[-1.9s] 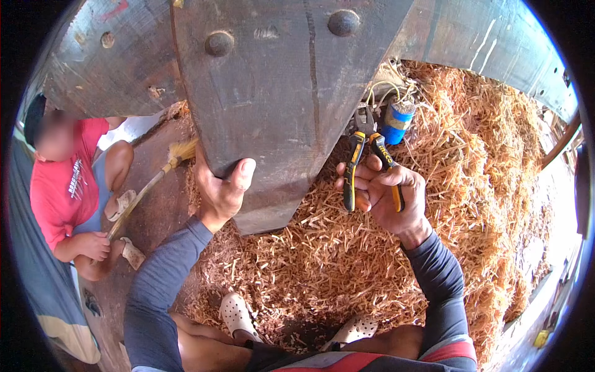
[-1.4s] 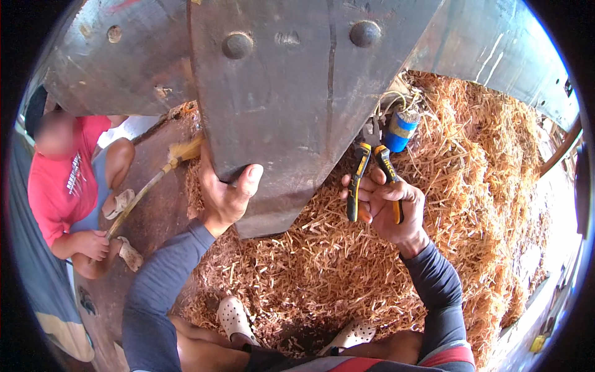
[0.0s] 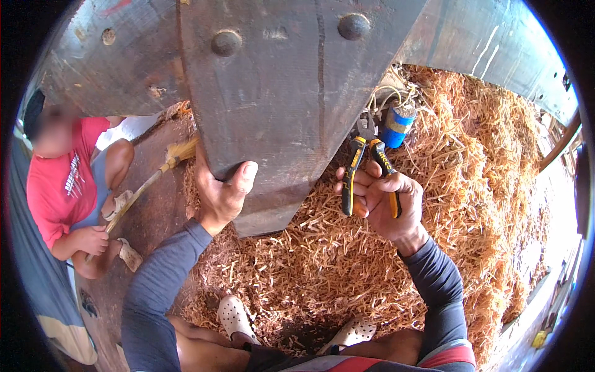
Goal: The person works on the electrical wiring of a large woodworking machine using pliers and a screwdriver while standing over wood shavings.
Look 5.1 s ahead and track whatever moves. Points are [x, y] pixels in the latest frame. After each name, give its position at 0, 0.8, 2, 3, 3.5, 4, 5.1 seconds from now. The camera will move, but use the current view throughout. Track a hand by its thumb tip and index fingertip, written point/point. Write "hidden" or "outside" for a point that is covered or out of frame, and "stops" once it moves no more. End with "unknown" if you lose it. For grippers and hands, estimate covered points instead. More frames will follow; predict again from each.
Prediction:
pliers with yellow and black handles: [367, 150] [367, 150] [368, 154] [368, 151] [367, 164] [367, 156] [368, 153]
left hand: [250, 164]/[222, 129] [253, 164]/[230, 132] [251, 161]/[228, 132] [250, 162]/[224, 130] [252, 161]/[229, 134] [251, 161]/[226, 134] [254, 163]/[231, 137]

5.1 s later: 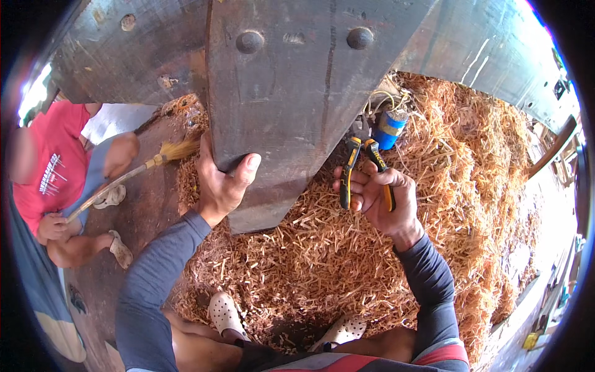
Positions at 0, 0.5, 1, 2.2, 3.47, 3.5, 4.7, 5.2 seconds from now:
pliers with yellow and black handles: [363, 153] [362, 173] [386, 157] [339, 190] [338, 179] [337, 178] [369, 157] [368, 154]
left hand: [256, 157]/[234, 132] [257, 156]/[232, 129] [259, 155]/[234, 126] [259, 157]/[230, 126] [268, 156]/[233, 118] [267, 154]/[231, 117] [256, 152]/[233, 130] [255, 153]/[233, 130]
right hand: [380, 174]/[374, 173] [377, 205]/[365, 190] [402, 161]/[386, 158] [340, 207]/[337, 199] [338, 177]/[329, 173] [338, 176]/[328, 173] [385, 181]/[365, 168] [386, 179]/[369, 166]

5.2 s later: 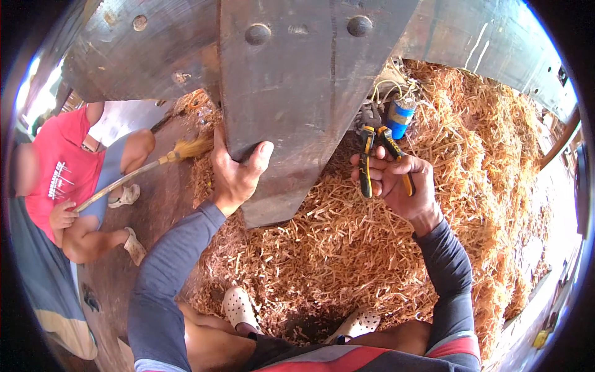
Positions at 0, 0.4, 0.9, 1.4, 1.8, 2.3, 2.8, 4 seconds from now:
left hand: [267, 143]/[246, 122] [267, 142]/[246, 124] [266, 143]/[244, 124] [259, 146]/[242, 124] [228, 140]/[224, 121] [227, 141]/[220, 114] [226, 142]/[223, 116] [232, 146]/[224, 118]
right hand: [397, 167]/[379, 154] [395, 168]/[380, 154] [397, 168]/[377, 151] [394, 168]/[377, 153] [365, 166]/[358, 152] [368, 179]/[357, 156] [372, 169]/[361, 157] [382, 161]/[371, 149]

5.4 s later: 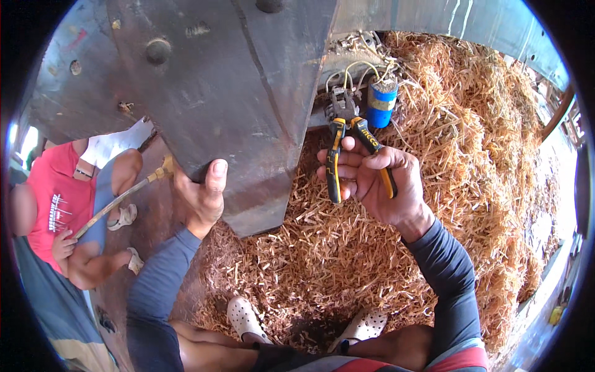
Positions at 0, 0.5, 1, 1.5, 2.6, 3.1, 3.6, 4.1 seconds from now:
pliers with yellow and black handles: [350, 133] [350, 132] [351, 156] [346, 151] [374, 164] [380, 164] [361, 160] [362, 173]
left hand: [221, 162]/[203, 141] [222, 158]/[207, 142] [232, 160]/[211, 139] [228, 158]/[205, 137] [224, 172]/[182, 149] unknown
right hand: [371, 156]/[346, 143] [374, 153]/[347, 141] [363, 185]/[349, 165] [351, 172]/[346, 162] [369, 204]/[371, 195] [368, 200]/[373, 177] [355, 200]/[353, 161] [355, 211]/[358, 203]

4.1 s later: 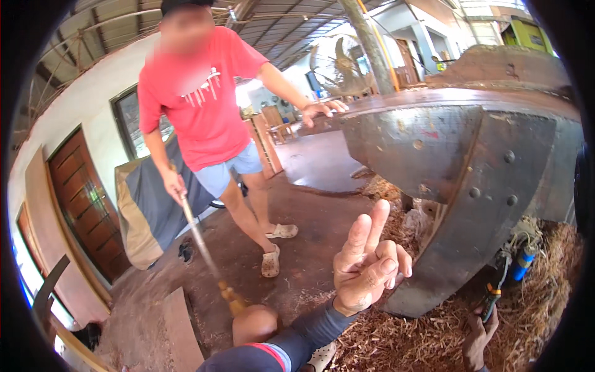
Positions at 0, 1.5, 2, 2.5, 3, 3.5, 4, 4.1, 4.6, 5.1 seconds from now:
pliers with yellow and black handles: [493, 295] [472, 312] [458, 320] outside outside outside stops
left hand: [389, 267]/[354, 212] [455, 225]/[447, 193] [461, 228]/[450, 207] [455, 227]/[442, 197] stops
right hand: [477, 316]/[480, 312] [460, 327]/[459, 322] [447, 334]/[448, 332] outside outside outside stops

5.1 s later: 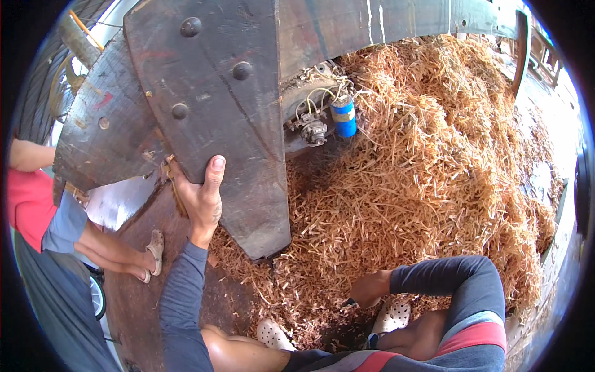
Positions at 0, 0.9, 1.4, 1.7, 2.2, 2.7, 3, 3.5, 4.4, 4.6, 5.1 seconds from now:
left hand: [217, 157]/[192, 139] [189, 161]/[189, 149] [170, 164]/[178, 151] [170, 164]/[176, 151] [176, 165]/[174, 152] [181, 165]/[183, 149] [179, 164]/[180, 146] [175, 163]/[176, 149] [175, 162]/[184, 146] [174, 162]/[184, 145] [177, 163]/[181, 149]

